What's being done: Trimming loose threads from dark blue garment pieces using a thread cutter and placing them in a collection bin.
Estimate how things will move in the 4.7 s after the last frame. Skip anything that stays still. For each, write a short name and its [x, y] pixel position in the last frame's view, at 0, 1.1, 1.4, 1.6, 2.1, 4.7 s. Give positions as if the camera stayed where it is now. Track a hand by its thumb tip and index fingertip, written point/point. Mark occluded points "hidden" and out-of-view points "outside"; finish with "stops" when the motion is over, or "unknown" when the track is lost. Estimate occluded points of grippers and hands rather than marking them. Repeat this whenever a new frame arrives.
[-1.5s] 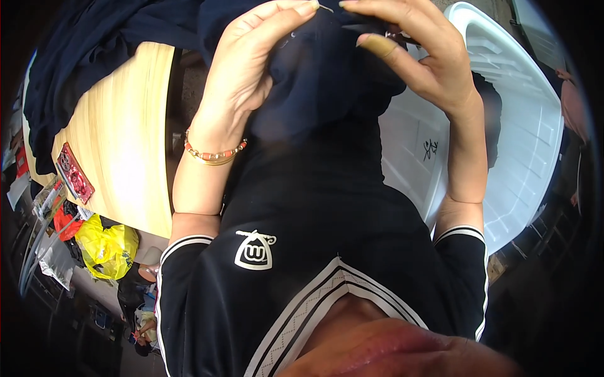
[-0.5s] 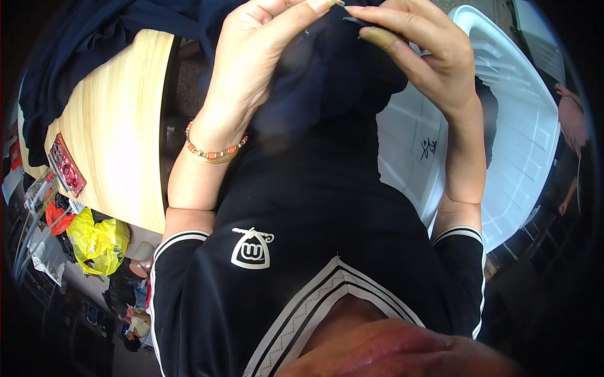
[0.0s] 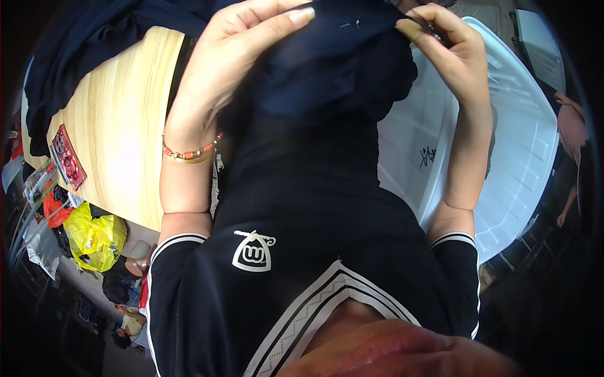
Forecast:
black thread snips: [427, 27] [371, 40] [372, 28] [405, 44] [413, 33] hidden
dark blue garment piece: [335, 57] [333, 78] [325, 76] [334, 77] [330, 68] [82, 88]
left hand: [290, 18]/[302, 9] [320, 20]/outside [324, 11]/outside [326, 22]/outside [287, 25]/[311, 23] unknown
right hand: [399, 29]/[409, 27] [367, 56]/[349, 23] [354, 46]/[343, 15] [363, 49]/[373, 35] [370, 32]/[370, 0] outside

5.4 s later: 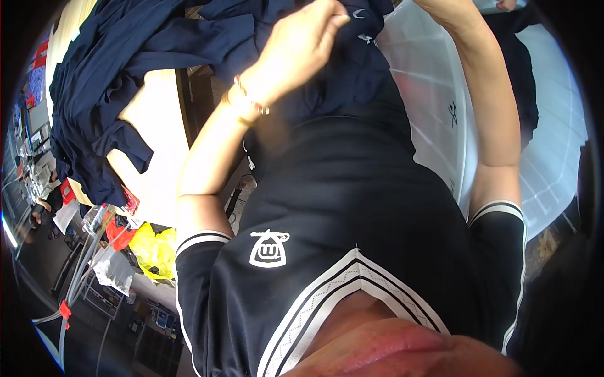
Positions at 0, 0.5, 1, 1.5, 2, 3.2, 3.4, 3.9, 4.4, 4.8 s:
black thread snips: hidden hidden outside outside outside outside outside outside outside [337, 12]
dark blue garment piece: [344, 57] [384, 59] [320, 42] [316, 45] [323, 57] [331, 51] [329, 57] [325, 53] [328, 52] [310, 61]
left hand: [346, 24]/[347, 18] [382, 33]/[391, 26] outside outside [302, 2]/outside [311, 17]/[322, 10] [303, 16]/[316, 8] [299, 11]/[308, 1] [301, 9]/[318, 2] [253, 5]/outside
right hand: outside outside outside outside [340, 0]/outside outside [338, 11]/outside [339, 6]/outside outside [335, 27]/[302, 6]

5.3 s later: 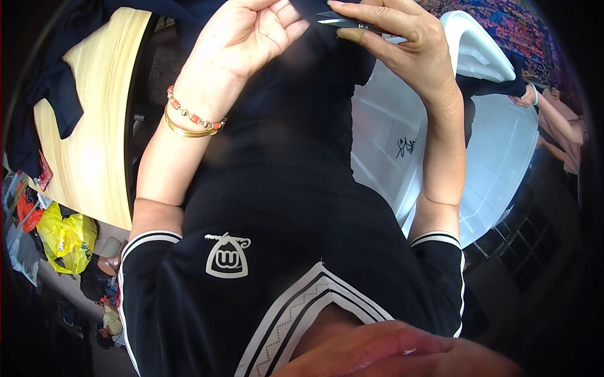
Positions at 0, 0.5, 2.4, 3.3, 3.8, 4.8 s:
black thread snips: [357, 24] [364, 26] hidden [444, 6] outside [343, 43]
dark blue garment piece: [311, 57] [311, 55] hidden [85, 42] stops
dark blue garment piece: hidden hidden [314, 53] [324, 35] [315, 26] [275, 55]
right hand: [346, 35]/[335, 3] [354, 34]/[345, 8] outside outside outside [332, 50]/[337, 40]

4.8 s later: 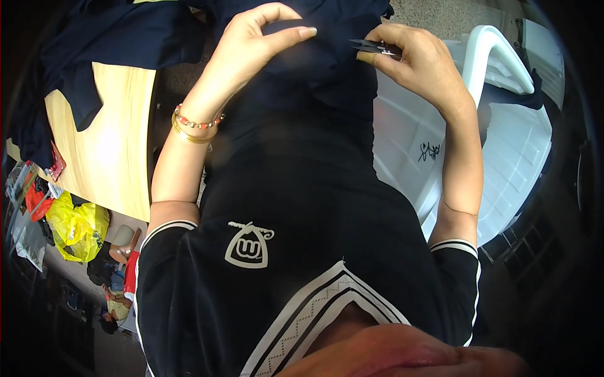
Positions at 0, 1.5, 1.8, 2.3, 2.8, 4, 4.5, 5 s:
black thread snips: [377, 47] [406, 15] [418, 12] [396, 23] [396, 23] [451, 17] [401, 33] [402, 31]
dark blue garment piece: [316, 57] [340, 22] [342, 19] [343, 39] [344, 40] [390, 50] [356, 61] [359, 62]
left hand: [301, 37]/[303, 29] outside outside outside [341, 6]/outside [324, 23]/[336, 9] [326, 23]/[339, 13] [327, 22]/[340, 14]
right hand: [367, 53]/[371, 43] [388, 21]/outside [395, 17]/outside [382, 37]/outside [388, 34]/outside [449, 23]/[454, 15] [393, 45]/[383, 12] [392, 43]/[382, 15]

